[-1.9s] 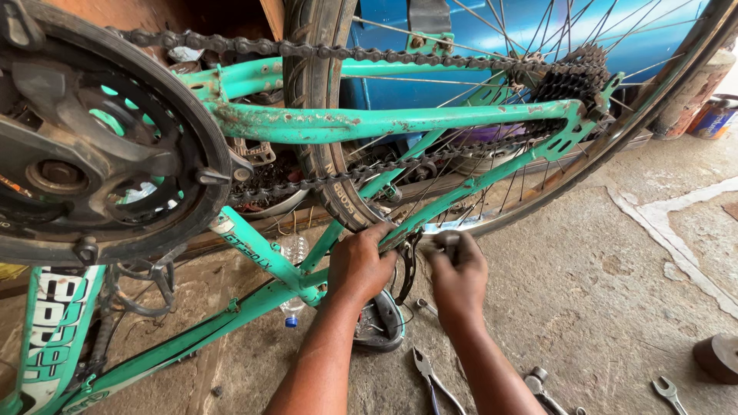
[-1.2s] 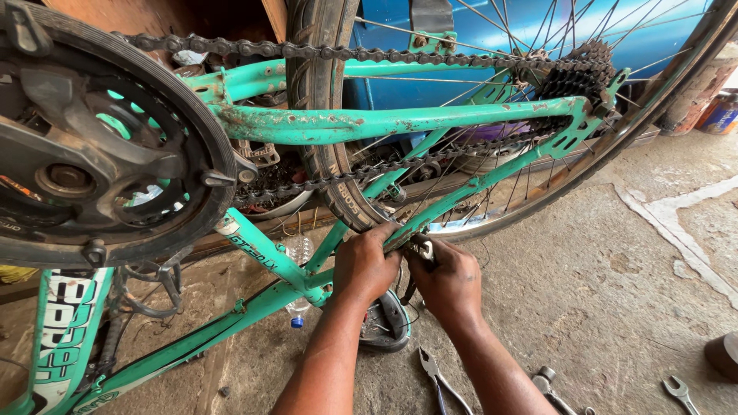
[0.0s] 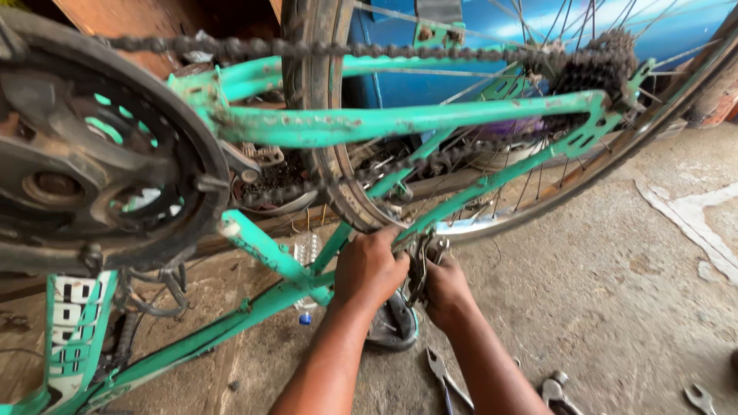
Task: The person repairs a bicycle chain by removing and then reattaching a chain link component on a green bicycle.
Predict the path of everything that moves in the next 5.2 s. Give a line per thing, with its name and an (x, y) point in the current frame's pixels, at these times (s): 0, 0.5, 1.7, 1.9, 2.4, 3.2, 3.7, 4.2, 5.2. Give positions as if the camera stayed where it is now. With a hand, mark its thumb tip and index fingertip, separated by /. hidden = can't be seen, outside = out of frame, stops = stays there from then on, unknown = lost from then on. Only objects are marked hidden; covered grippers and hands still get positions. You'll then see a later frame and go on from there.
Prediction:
small open-ended spanner: (439, 247) (444, 257) (520, 263) (581, 231) (368, 257) (387, 335) (405, 294) (380, 317) (388, 315)
worn brake pad: hidden hidden (371, 336) (377, 331) (347, 302) (306, 262) (314, 263) (330, 264) (330, 272)
left hand: (404, 253)/(403, 231) (405, 262)/(391, 221) (397, 368)/(410, 339) (370, 332)/(397, 335) (327, 271)/(349, 256) (293, 265)/(319, 264) (299, 264)/(327, 264) (296, 264)/(344, 239) (309, 267)/(352, 241)
right hand: (418, 255)/(411, 254) (428, 261)/(424, 271) (431, 347)/(426, 315) (474, 277)/(468, 277) (341, 285)/(366, 264) (366, 381)/(356, 328) (382, 335)/(391, 298) (359, 360)/(375, 330) (377, 353)/(391, 323)

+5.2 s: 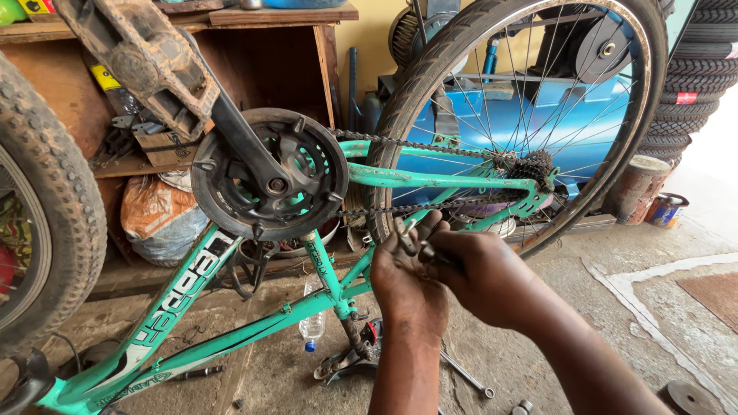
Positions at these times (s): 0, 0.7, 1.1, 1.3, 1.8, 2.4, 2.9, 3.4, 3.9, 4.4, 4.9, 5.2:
small open-ended spanner: (434, 254) (431, 268) (467, 228) (475, 249) hidden hidden (280, 356) hidden hidden hidden hidden hidden
worn brake pad: (405, 237) (408, 238) (430, 240) (436, 263) (400, 400) (381, 404) hidden hidden hidden hidden hidden hidden
small nuts and washers: (420, 271) hidden hidden hidden hidden (406, 414) hidden hidden hidden hidden hidden hidden
left hand: (395, 234)/(416, 224) (396, 234)/(419, 226) (410, 232)/(428, 232) (448, 266)/(444, 272) (403, 403)/(402, 401) (386, 396)/(386, 399) (226, 319)/(218, 315) unknown
right hand: (429, 269)/(433, 260) (429, 277)/(438, 273) (458, 243)/(462, 237) (465, 259)/(470, 258) (440, 407)/(443, 407) (431, 388)/(432, 389) (286, 376)/(289, 360) unknown

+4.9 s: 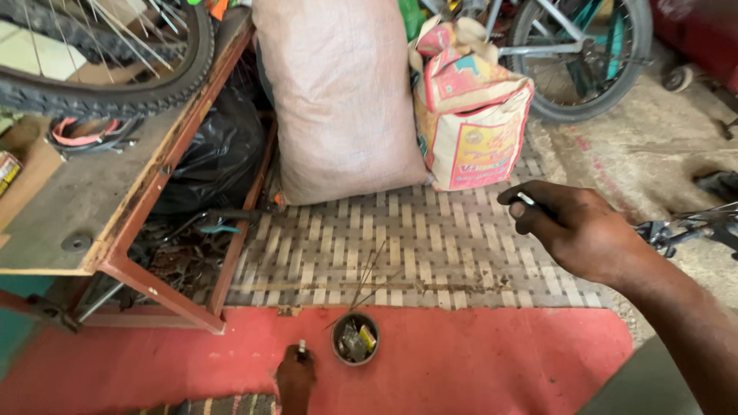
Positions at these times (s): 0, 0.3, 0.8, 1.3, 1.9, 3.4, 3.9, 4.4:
small open-ended spanner: (529, 202) (616, 170) outside hidden hidden hidden hidden hidden
black brake pad with bolt: (302, 350) (403, 204) outside hidden hidden hidden hidden hidden
black brake pad with bolt: (406, 253) (424, 218) outside hidden hidden hidden hidden hidden
left hand: (311, 348)/(304, 347) (404, 210)/(403, 208) outside unknown
right hand: (511, 214)/(507, 202) (592, 181)/(585, 171) outside unknown

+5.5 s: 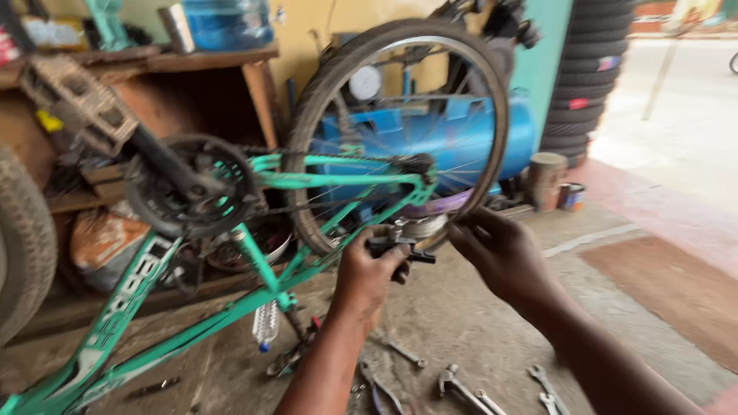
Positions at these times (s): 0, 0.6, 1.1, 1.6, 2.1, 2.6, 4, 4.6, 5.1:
small open-ended spanner: hidden (326, 233) (328, 247) (330, 261) (333, 248) hidden (345, 275) (348, 276) (339, 266)
black brake pad with bolt: (387, 243) (331, 266) (328, 254) (334, 265) stops
black brake pad with bolt: (420, 257) (348, 281) hidden hidden hidden hidden hidden hidden hidden
left hand: (408, 243)/(402, 230) (342, 270)/(337, 258) (331, 263)/(327, 251) (330, 276)/(334, 262) (332, 273)/(336, 260) (332, 272)/(330, 254) (337, 277)/(334, 272) stops
right hand: (455, 234)/(456, 229) (347, 246)/(349, 251) (348, 246)/(354, 259) (348, 266)/(347, 267) (350, 266)/(353, 274) (356, 253)/(354, 277) (358, 257)/(356, 268) (352, 259)/(355, 277) (345, 269)/(350, 269)

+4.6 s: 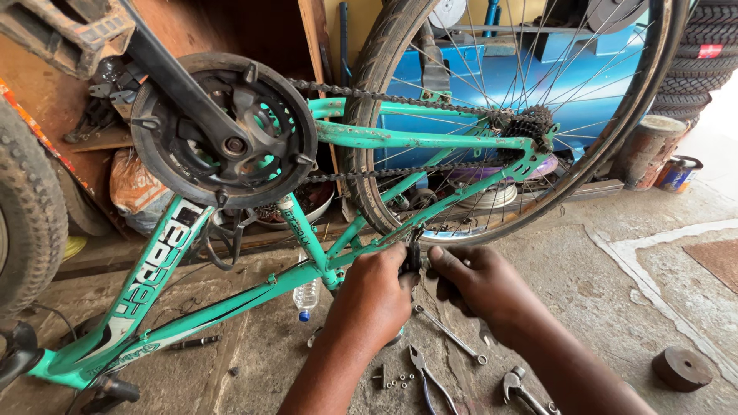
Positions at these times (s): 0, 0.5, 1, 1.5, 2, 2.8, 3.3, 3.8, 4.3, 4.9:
small open-ended spanner: (481, 323) (467, 306) (472, 299) (486, 295) (433, 366) outside stops
black brake pad with bolt: (412, 258) (409, 256) (408, 255) (396, 256) (364, 261) (340, 238) (362, 230) (384, 245) (364, 240) (329, 265)
black brake pad with bolt: hidden hidden hidden hidden hidden (356, 274) (395, 257) (459, 238) (426, 263) hidden
left hand: (410, 274)/(408, 267) (409, 273)/(408, 266) (411, 275)/(405, 265) (405, 272)/(391, 264) (376, 282)/(363, 279) (357, 255)/(352, 245) (388, 245)/(382, 234) (369, 257)/(374, 237) (346, 240)/(360, 238) (343, 265)/(342, 263)
right hand: (432, 254)/(430, 277) (421, 267)/(425, 265) (437, 262)/(437, 252) (459, 248)/(457, 250) (386, 396)/(389, 394) (410, 290)/(411, 295) (410, 247)/(400, 253) (466, 240)/(463, 227) (426, 236)/(409, 234) (362, 284)/(359, 281)

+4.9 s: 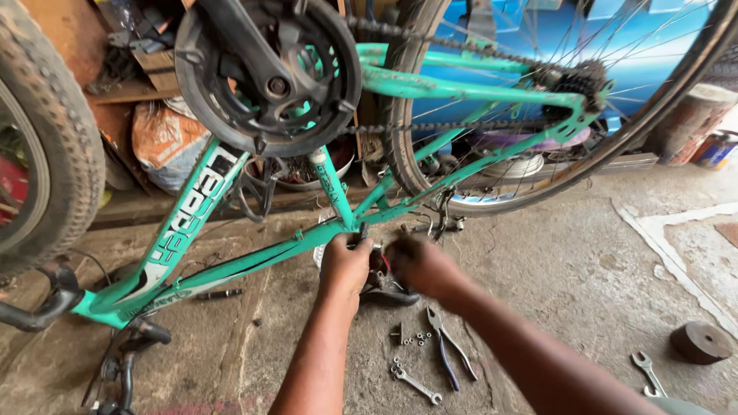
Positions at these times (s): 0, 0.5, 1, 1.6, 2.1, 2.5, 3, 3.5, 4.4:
small open-ended spanner: (416, 384) (416, 384) (416, 384) (437, 330) (454, 284) (455, 249) (453, 257) (451, 264) (456, 250)
black brake pad with bolt: (359, 236) (362, 285) (346, 293) (376, 283) (401, 273) (423, 266) stops
left hand: (373, 236)/(371, 235) (366, 288)/(355, 288) (351, 293)/(341, 283) (448, 266)/(429, 232) (444, 272)/(425, 243) (451, 275)/(424, 243) (440, 257)/(422, 249) (418, 256)/(420, 243) (423, 258)/(421, 250)
right hand: (391, 256)/(388, 253) (388, 392)/(382, 382) (408, 341)/(411, 339) (417, 379)/(420, 378) (458, 297)/(455, 295) (457, 257)/(454, 258) (439, 281)/(435, 279) (428, 279)/(421, 273) (433, 261)/(423, 263)

